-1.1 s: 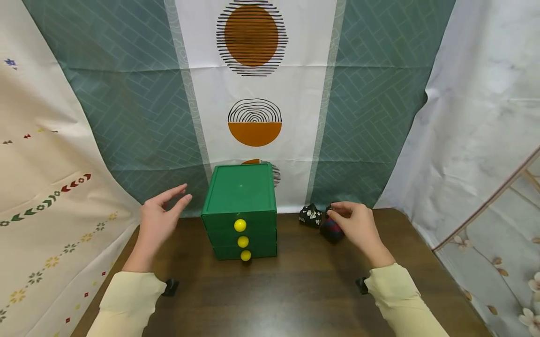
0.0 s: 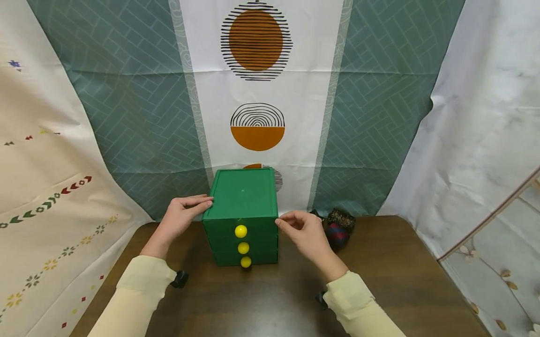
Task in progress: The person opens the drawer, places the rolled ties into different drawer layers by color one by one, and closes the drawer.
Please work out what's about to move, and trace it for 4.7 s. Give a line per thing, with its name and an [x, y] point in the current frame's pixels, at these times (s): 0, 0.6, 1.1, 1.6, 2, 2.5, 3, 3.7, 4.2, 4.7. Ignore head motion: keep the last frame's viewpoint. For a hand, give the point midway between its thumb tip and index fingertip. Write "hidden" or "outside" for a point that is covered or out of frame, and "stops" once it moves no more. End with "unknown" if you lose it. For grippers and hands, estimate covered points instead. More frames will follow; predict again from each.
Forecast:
green plastic drawer with yellow knob: [241, 228] [241, 228] [241, 228] [240, 228] [240, 229] [240, 228] [240, 232] [241, 241] [240, 246] [239, 255]
right hand: [275, 223] [245, 232] [238, 232] [238, 229] [235, 230] [235, 230] [236, 235] [237, 245] [237, 252] [237, 262]

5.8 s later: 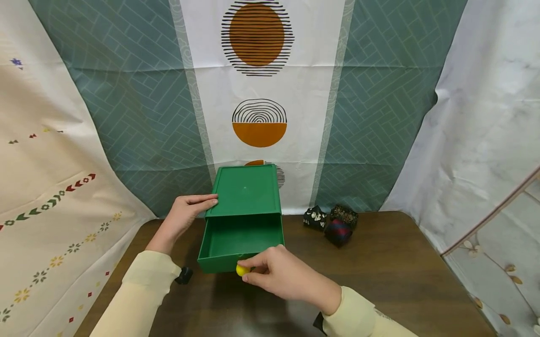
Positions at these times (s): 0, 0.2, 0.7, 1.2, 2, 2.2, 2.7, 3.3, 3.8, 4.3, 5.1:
rolled red and navy plaid tie: [338, 232] [338, 232] [338, 232] [338, 232] [333, 228] [333, 228] [333, 231] [334, 234] [332, 239] [329, 229] [311, 195]
right hand: [237, 273] [246, 250] [312, 181] [324, 204] [331, 224] [330, 226] [333, 230] [336, 234] [334, 239] [328, 235] [307, 193]

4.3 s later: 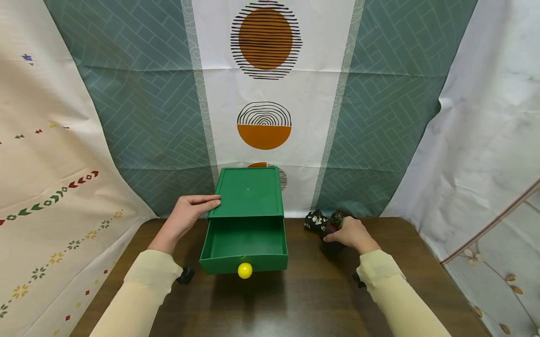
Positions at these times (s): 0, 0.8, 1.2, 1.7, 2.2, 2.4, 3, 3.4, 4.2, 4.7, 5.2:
rolled red and navy plaid tie: [332, 233] [315, 198] [305, 188] [286, 191] [265, 205] [258, 213] [250, 224] [246, 230] [244, 238] stops
right hand: [330, 239] [310, 196] [298, 188] [280, 191] [257, 206] [249, 213] [241, 225] [237, 232] [236, 241] [234, 241] unknown

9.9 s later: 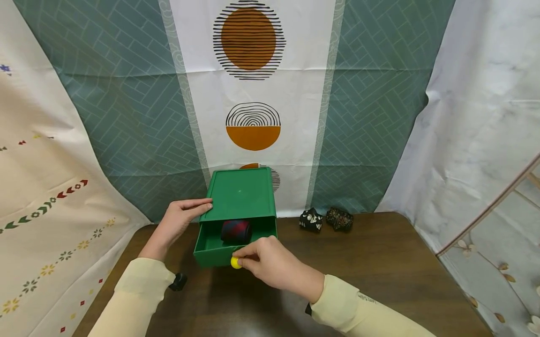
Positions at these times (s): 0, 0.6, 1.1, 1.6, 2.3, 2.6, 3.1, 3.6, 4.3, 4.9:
green plastic drawer with yellow knob: [236, 256] [237, 252] [235, 251] [235, 248] [236, 246] [236, 245] [236, 243] [236, 242] [236, 239] [236, 235]
right hand: [232, 262] [231, 258] [229, 256] [229, 254] [229, 252] [230, 251] [230, 249] [231, 247] [232, 242] [232, 240]

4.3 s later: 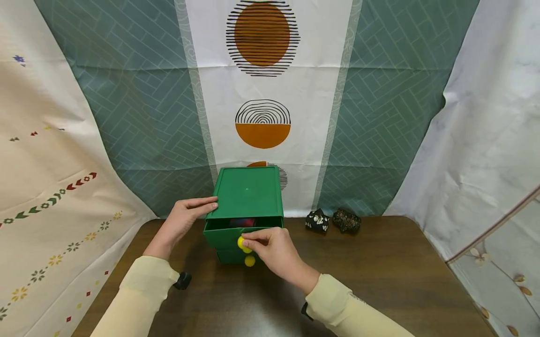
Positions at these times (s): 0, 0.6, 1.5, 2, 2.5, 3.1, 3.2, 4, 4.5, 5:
green plastic drawer with yellow knob: [244, 238] [244, 234] [244, 230] stops
right hand: [239, 241] [239, 238] [240, 233] [240, 231] [241, 230] [241, 228] [241, 228] [243, 231] [249, 241] [246, 252]

